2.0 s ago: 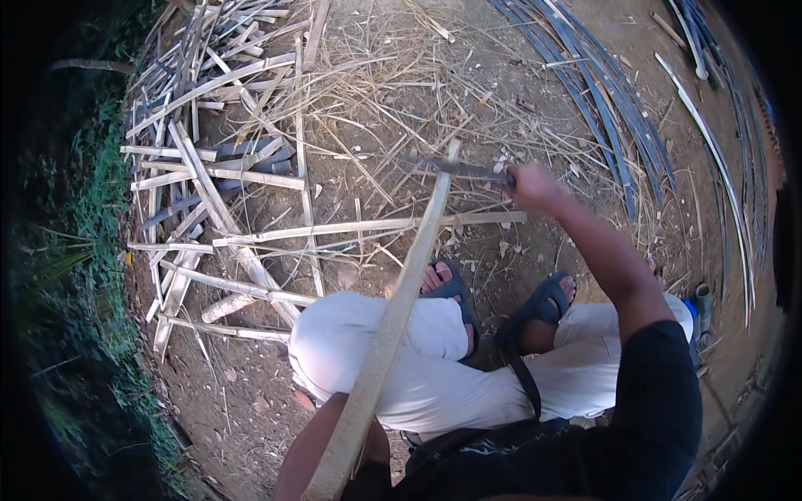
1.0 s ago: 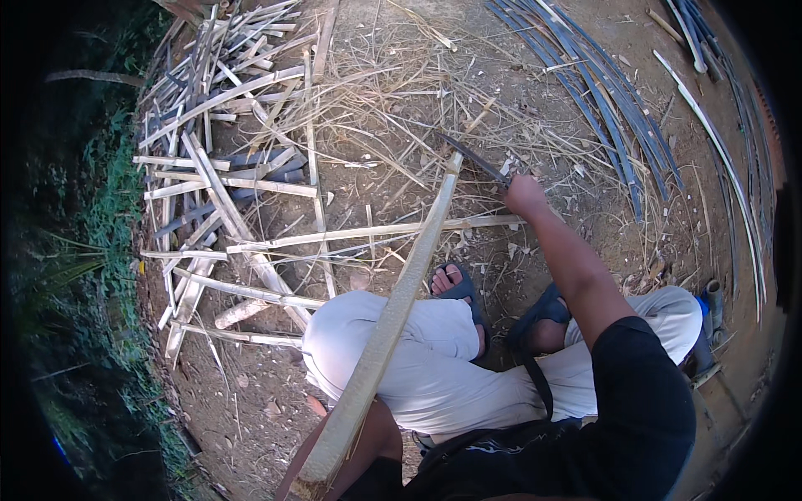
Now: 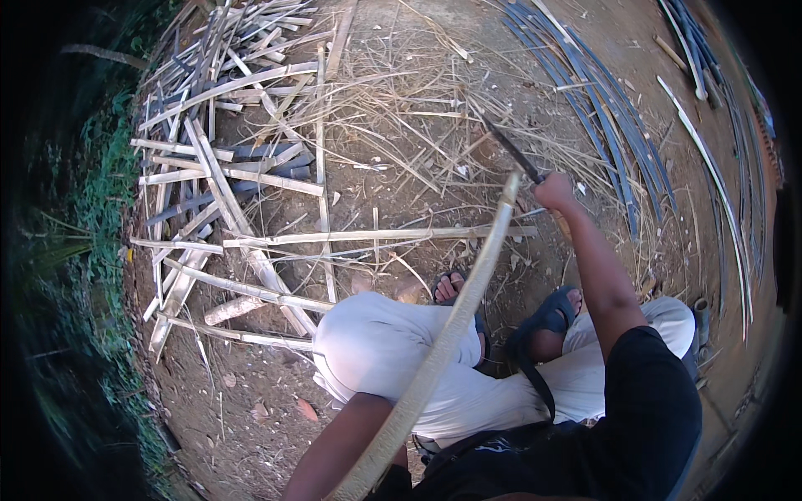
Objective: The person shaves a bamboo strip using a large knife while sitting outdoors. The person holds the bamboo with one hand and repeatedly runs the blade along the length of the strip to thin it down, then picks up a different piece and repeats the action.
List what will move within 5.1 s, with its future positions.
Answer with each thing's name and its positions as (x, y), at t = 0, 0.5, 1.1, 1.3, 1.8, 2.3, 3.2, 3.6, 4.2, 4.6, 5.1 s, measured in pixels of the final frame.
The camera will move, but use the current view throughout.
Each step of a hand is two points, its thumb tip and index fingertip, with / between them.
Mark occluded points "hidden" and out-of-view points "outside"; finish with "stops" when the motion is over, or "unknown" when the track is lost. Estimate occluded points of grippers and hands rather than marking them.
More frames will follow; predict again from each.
large knife with holes in the blade: (523, 163) (569, 138) (522, 231) (538, 223) (550, 230) (412, 105) (430, 210) (447, 288) (485, 261) (533, 273) (450, 294)
long bamboo strip, pale inside and dark outside: (451, 332) (263, 148) (229, 170) (270, 275) (159, 296) (224, 262) (343, 327) (395, 392) (418, 398) (411, 360) (410, 335)
right hand: (535, 185)/(545, 189) (561, 166)/(564, 175) (522, 264)/(526, 270) (534, 259)/(535, 264) (543, 261)/(544, 266) (379, 130)/(387, 151) (378, 224)/(377, 221) (396, 331)/(383, 318) (431, 294)/(414, 275) (506, 293)/(506, 300) (507, 303)/(517, 292)

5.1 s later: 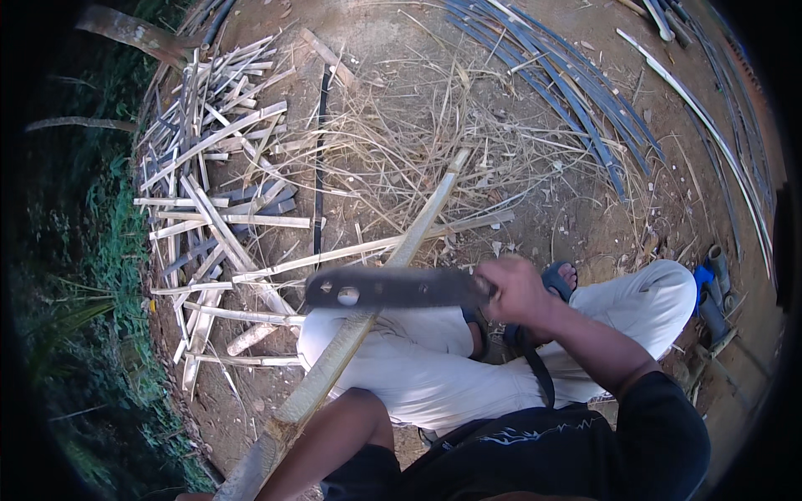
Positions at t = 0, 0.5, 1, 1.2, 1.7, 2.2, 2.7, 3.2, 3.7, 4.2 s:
large knife with holes in the blade: (420, 288) (449, 234) (496, 180) (478, 188) (473, 204) (490, 183) (497, 170) (446, 245) (485, 206) (478, 188)
long bamboo strip, pale inside and dark outside: (360, 323) (359, 317) (371, 304) (376, 300) (381, 299) (377, 300) (379, 288) (385, 300) (400, 315) (402, 303)
right hand: (478, 287)/(485, 276) (499, 247)/(506, 238) (517, 206)/(523, 204) (506, 219)/(512, 213) (508, 235)/(513, 226) (518, 205)/(524, 201) (527, 198)/(531, 196) (499, 269)/(501, 252) (517, 242)/(525, 239) (516, 222)/(523, 217)

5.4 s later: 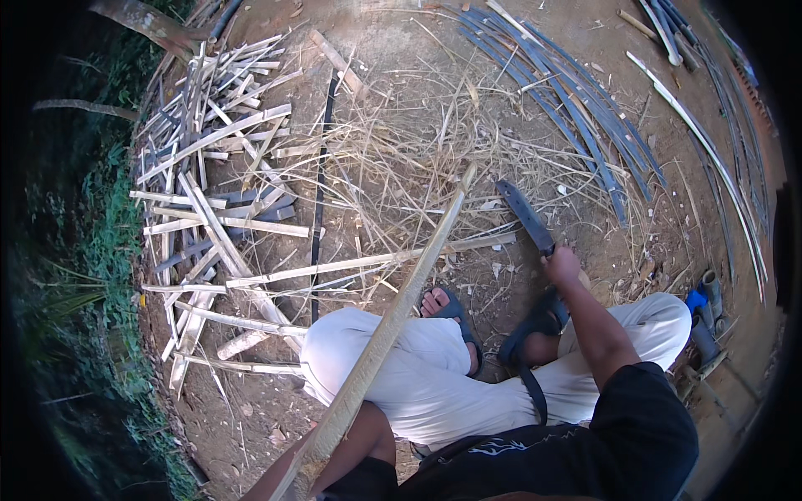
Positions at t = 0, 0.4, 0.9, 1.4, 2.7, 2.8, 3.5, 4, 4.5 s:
large knife with holes in the blade: (533, 227) (539, 235) (539, 235) (539, 235) (535, 223) (540, 227) (346, 403) (362, 380) (435, 265)
long bamboo strip, pale inside and dark outside: (395, 319) (372, 367) (377, 11) (493, 152) (300, 356) (309, 352) (337, 381) (329, 383) (327, 384)
right hand: (544, 258)/(555, 250) (434, 261)/(415, 236) (465, 100)/(484, 108) (495, 34)/(495, 39) (553, 262)/(564, 243) (552, 261)/(564, 241) (438, 393)/(441, 361) (457, 350)/(464, 332) (482, 283)/(493, 271)

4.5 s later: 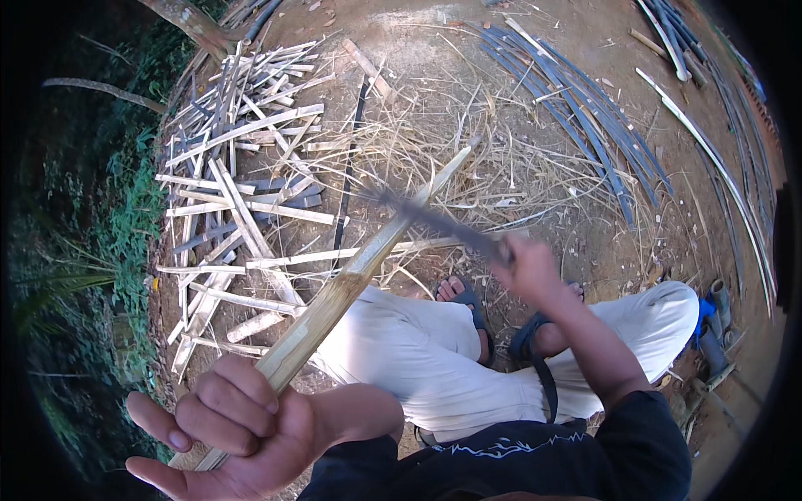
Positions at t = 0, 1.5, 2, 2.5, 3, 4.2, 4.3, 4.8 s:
large knife with holes in the blade: (457, 232) (429, 350) (459, 286) (507, 204) (509, 202) (510, 200) (508, 200) (455, 240)
long bamboo strip, pale inside and dark outside: (366, 263) (408, 298) (406, 308) (397, 307) (392, 299) (384, 297) stops
right hand: (499, 259)/(509, 248) (499, 328)/(501, 313) (505, 282)/(508, 271) (519, 238)/(525, 232) (532, 225)/(539, 221) (529, 229)/(538, 229) (528, 226)/(535, 226) (496, 258)/(503, 252)

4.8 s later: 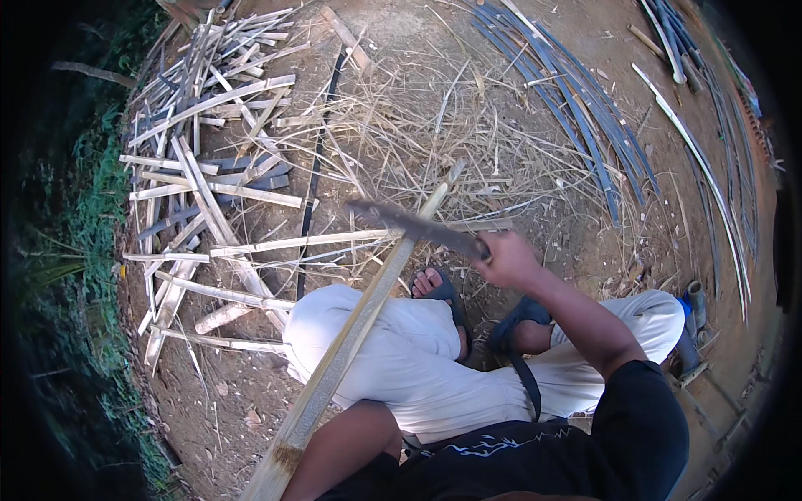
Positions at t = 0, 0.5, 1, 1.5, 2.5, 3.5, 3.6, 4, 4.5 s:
large knife with holes in the blade: (436, 233) (457, 223) (495, 180) (503, 184) (466, 213) (471, 193) (480, 190) (441, 215) (470, 202)
right hand: (479, 253)/(486, 246) (495, 242)/(502, 234) (514, 205)/(522, 203) (514, 215)/(519, 207) (500, 224)/(506, 220) (507, 218)/(513, 210) (511, 212)/(517, 206) (490, 234)/(493, 226) (507, 222)/(510, 219)

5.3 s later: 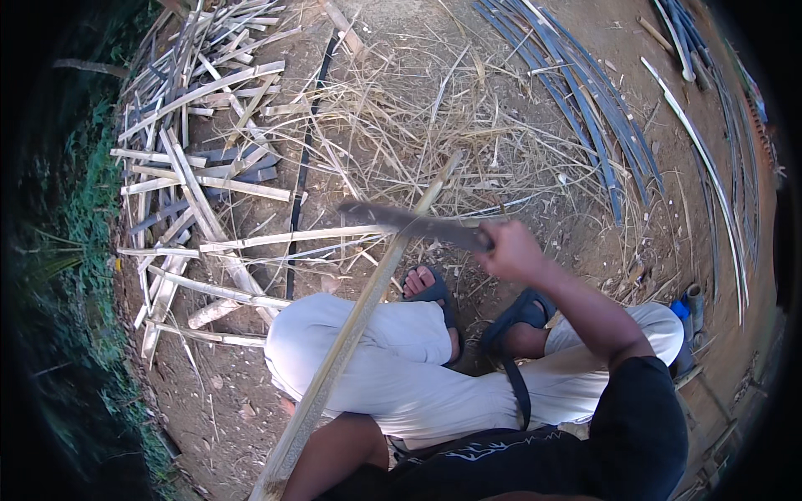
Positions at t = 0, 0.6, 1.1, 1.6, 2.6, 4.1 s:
large knife with holes in the blade: (432, 230) (467, 198) (486, 170) (485, 174) (518, 238) (496, 210)
long bamboo strip, pale inside and dark outside: (358, 319) (349, 325) (352, 320) (345, 313) hidden (442, 269)
right hand: (483, 250)/(487, 238) (503, 222)/(510, 215) (504, 201)/(510, 199) (508, 211)/(514, 208) (488, 254)/(480, 243) (498, 254)/(515, 238)

